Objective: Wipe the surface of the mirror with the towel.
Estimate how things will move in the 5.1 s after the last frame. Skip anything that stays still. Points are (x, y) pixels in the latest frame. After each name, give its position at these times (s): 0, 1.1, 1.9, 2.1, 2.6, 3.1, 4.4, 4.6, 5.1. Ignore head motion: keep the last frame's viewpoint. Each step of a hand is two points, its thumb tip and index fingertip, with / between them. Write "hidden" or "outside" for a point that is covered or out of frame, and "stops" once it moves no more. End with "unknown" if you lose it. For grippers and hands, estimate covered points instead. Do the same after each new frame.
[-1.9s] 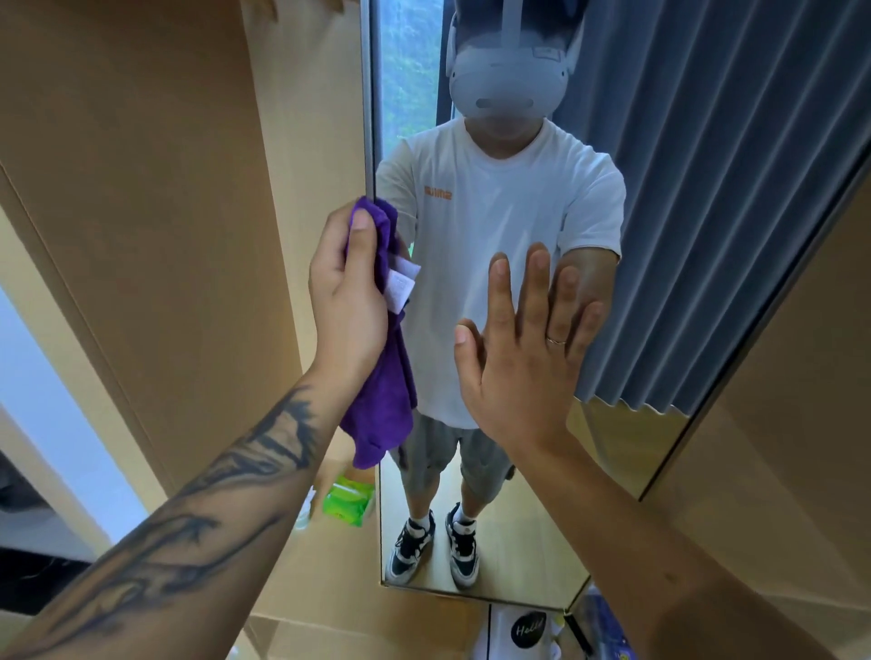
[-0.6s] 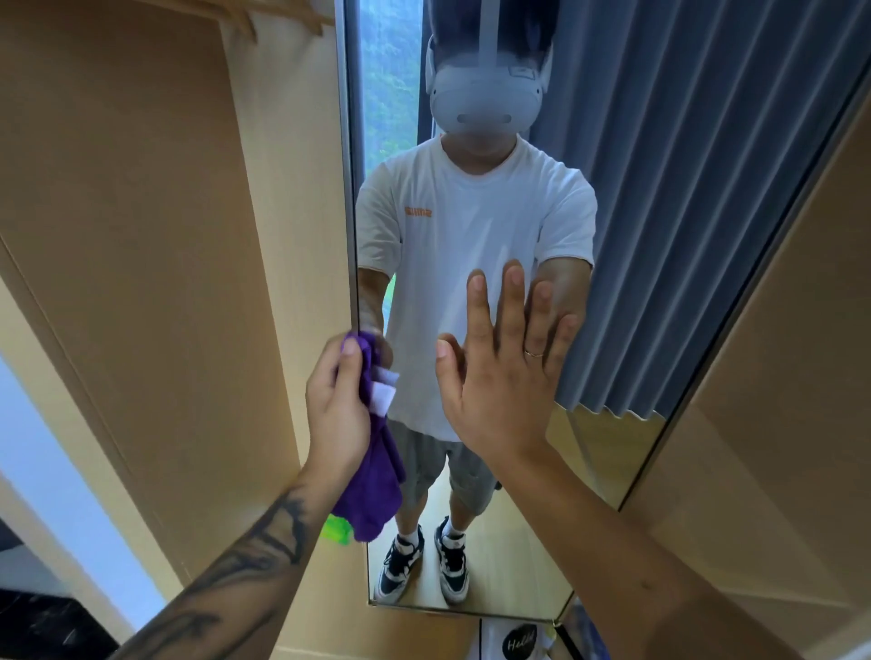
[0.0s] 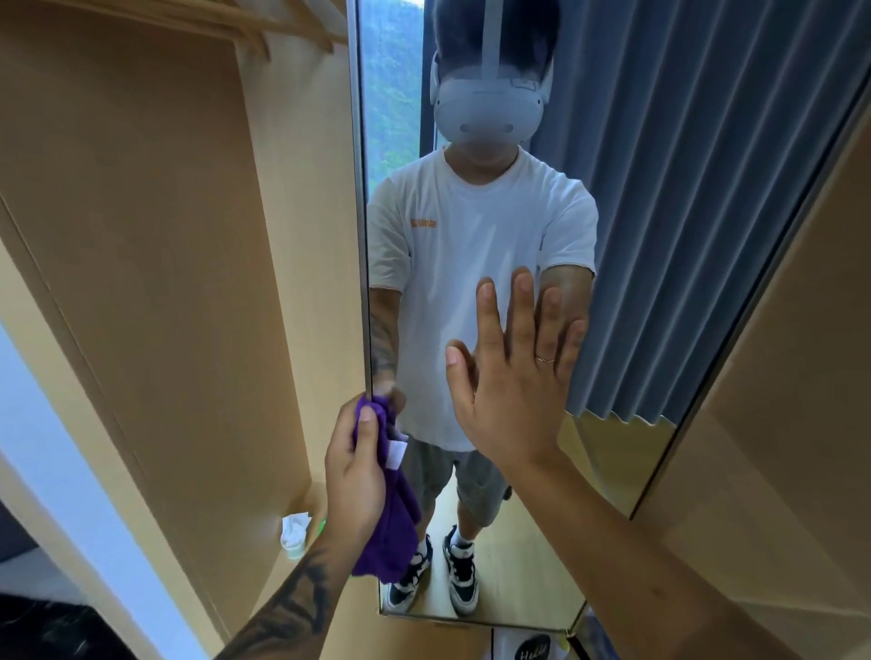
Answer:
purple towel: (388, 497) (388, 412) (400, 425) (405, 473) (392, 444) (390, 508) (388, 478) (389, 521) (388, 552)
left hand: (365, 406)/(392, 407) (354, 305)/(366, 295) (356, 337)/(382, 348) (359, 396)/(388, 413) (365, 370)/(388, 373) (369, 438)/(388, 443) (372, 405)/(383, 407) (371, 455)/(386, 454) (371, 488)/(388, 484)
right hand: (460, 339)/(498, 282) (457, 402)/(486, 345) (452, 400)/(483, 347) (452, 402)/(485, 349) (454, 395)/(489, 348) (457, 394)/(497, 351) (458, 439)/(489, 402) (459, 441)/(491, 407) (455, 474)/(488, 446)

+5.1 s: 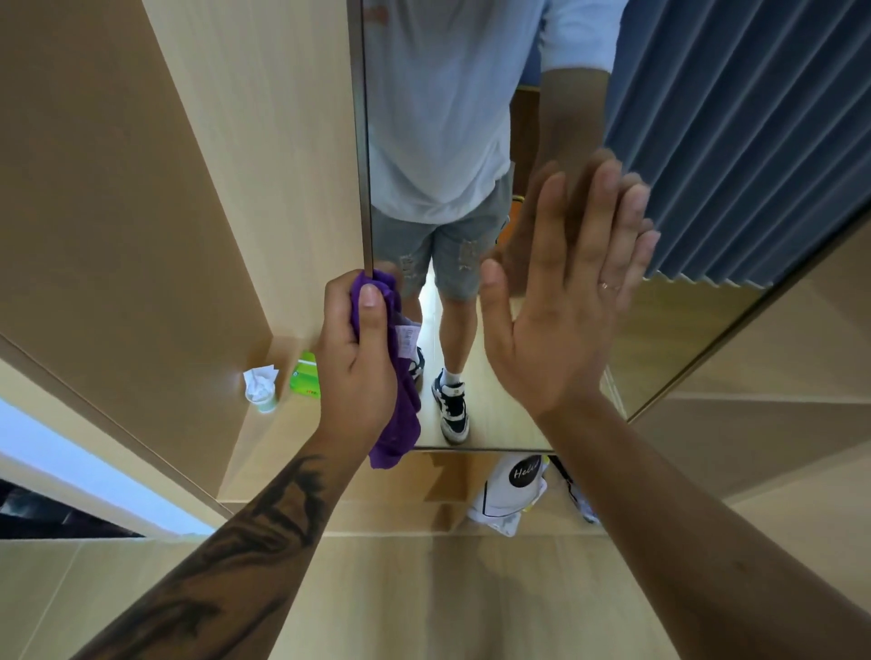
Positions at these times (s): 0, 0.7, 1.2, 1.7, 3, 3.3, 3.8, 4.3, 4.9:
purple towel: (400, 374) (401, 355) (402, 385) (403, 378) (398, 428) (398, 407) (397, 450) (395, 455) (399, 439)
left hand: (362, 285)/(389, 278) (361, 271)/(381, 277) (363, 307)/(392, 310) (363, 301)/(394, 302) (361, 353)/(391, 369) (353, 330)/(380, 343) (361, 382)/(389, 398) (360, 392)/(387, 409) (364, 382)/(390, 388)
right hand: (503, 251)/(573, 186) (476, 332)/(521, 297) (468, 347)/(514, 310) (460, 352)/(510, 309) (462, 354)/(506, 313) (448, 403)/(467, 355) (442, 430)/(462, 388) stops

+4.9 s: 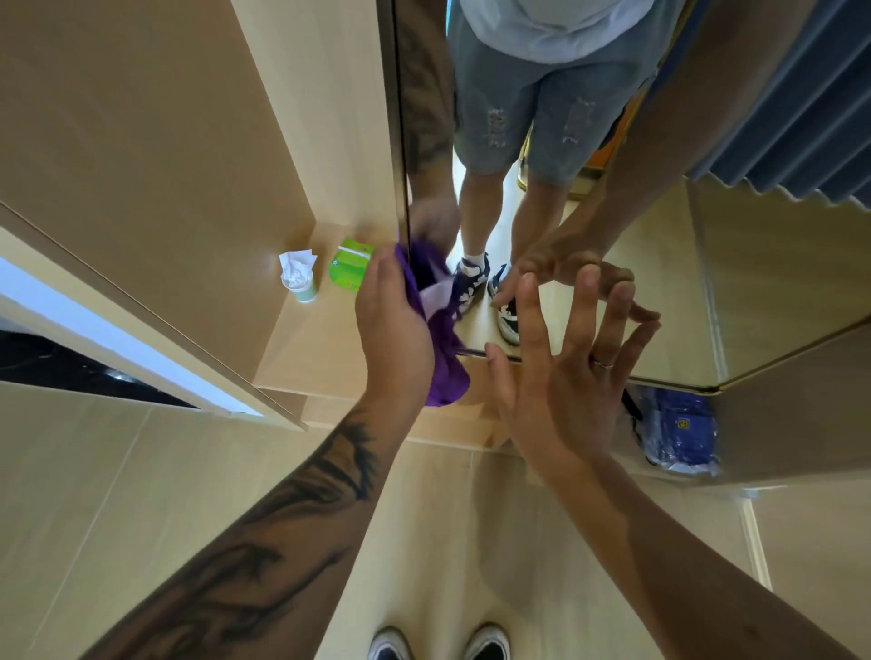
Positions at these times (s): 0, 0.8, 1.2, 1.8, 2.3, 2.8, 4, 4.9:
purple towel: (438, 333) (451, 363) (449, 365) (464, 374) (476, 435) (502, 435) (505, 393) (565, 418)
left hand: (393, 244)/(431, 258) (409, 310)/(446, 306) (415, 301)/(436, 295) (438, 318)/(452, 306) (466, 400)/(469, 380) (471, 408)/(484, 384) (429, 291)/(404, 268) (427, 298)/(402, 276)
right hand: (496, 337)/(542, 274) (500, 340)/(534, 281) (501, 338)/(533, 283) (503, 345)/(532, 286) (493, 403)/(505, 382) (486, 421)/(510, 398) (511, 386)/(509, 364) (588, 389)/(574, 391)

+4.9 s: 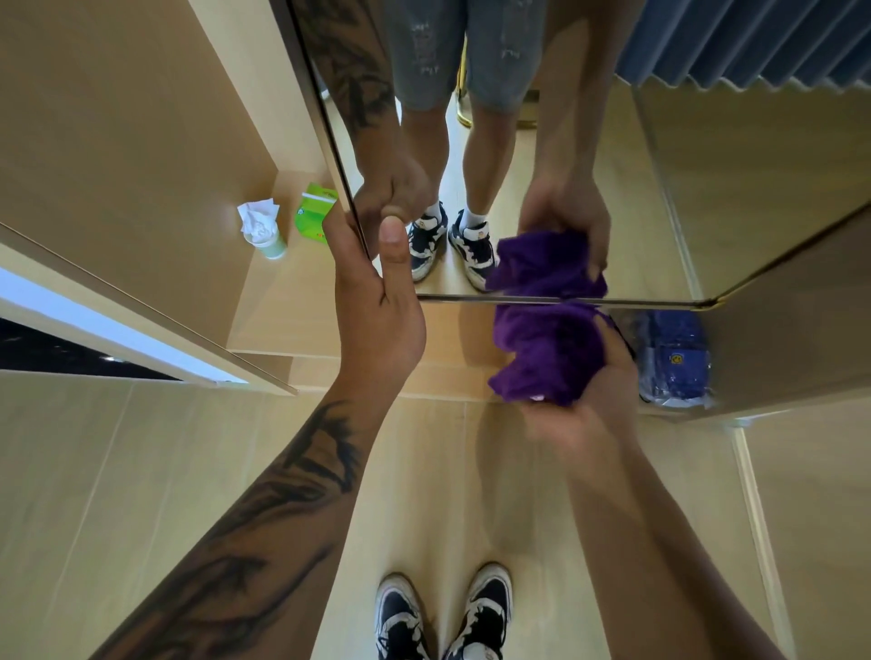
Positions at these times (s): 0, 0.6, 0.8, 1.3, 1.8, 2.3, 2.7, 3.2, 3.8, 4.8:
purple towel: (548, 350) (543, 354) (526, 336) (521, 346) (526, 344) (532, 340) (466, 348) (603, 342) (429, 330) (588, 344)
left hand: (378, 217)/(351, 197) (380, 219)/(353, 206) (380, 216)/(346, 189) (382, 217)/(351, 196) (382, 221)/(355, 211) (383, 223)/(348, 200) (385, 219)/(347, 201) (381, 224)/(352, 200) (381, 221)/(373, 209) (381, 223)/(348, 199)
right hand: (574, 316)/(558, 320) (561, 323)/(557, 313) (529, 315)/(527, 279) (530, 325)/(543, 312) (533, 329)/(566, 310) (536, 324)/(567, 314) (476, 333)/(502, 316) (600, 344)/(641, 327) (394, 342)/(419, 327) (592, 340)/(626, 327)

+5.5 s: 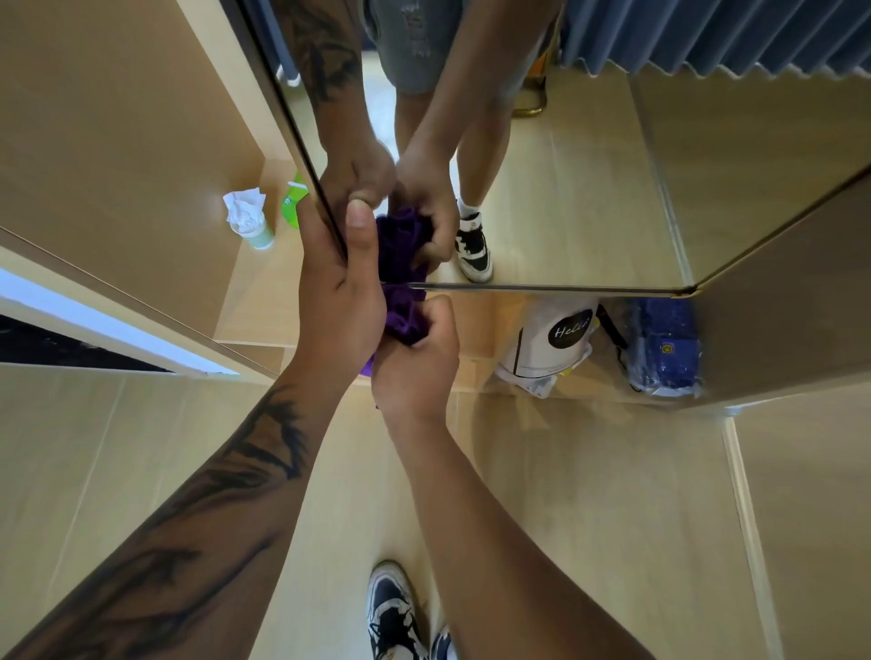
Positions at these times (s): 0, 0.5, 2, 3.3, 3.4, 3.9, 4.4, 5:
purple towel: (401, 316) (609, 333) (619, 332) (702, 308) (691, 309) (709, 294) (703, 292) (745, 282)
left hand: (349, 210)/(337, 195) (351, 203)/(343, 183) (304, 134)/(321, 147) (458, 141)/(288, 134) (461, 143)/(290, 133) (459, 142)/(282, 144) (455, 146)/(284, 143) (453, 137)/(280, 143)
right hand: (378, 329)/(393, 318) (616, 332)/(643, 320) (619, 338)/(639, 320) (708, 322)/(745, 271) (702, 321)/(735, 273) (729, 307)/(759, 254) (725, 300)/(753, 255) (760, 292)/(784, 223)

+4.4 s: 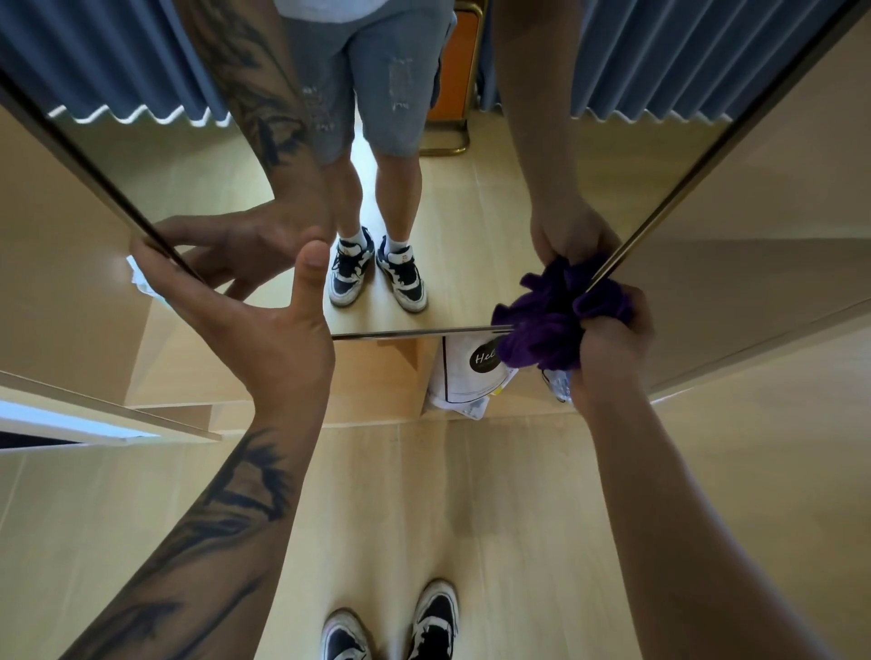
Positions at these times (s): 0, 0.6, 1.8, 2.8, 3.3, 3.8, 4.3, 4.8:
purple towel: (558, 328) (578, 322) (679, 260) (636, 318) (645, 318) (704, 264) (802, 168) outside
right hand: (577, 333)/(586, 297) (592, 329)/(596, 275) (697, 263)/(727, 178) (668, 327)/(658, 268) (660, 321)/(664, 255) (722, 262)/(738, 174) (824, 162)/(846, 68) outside

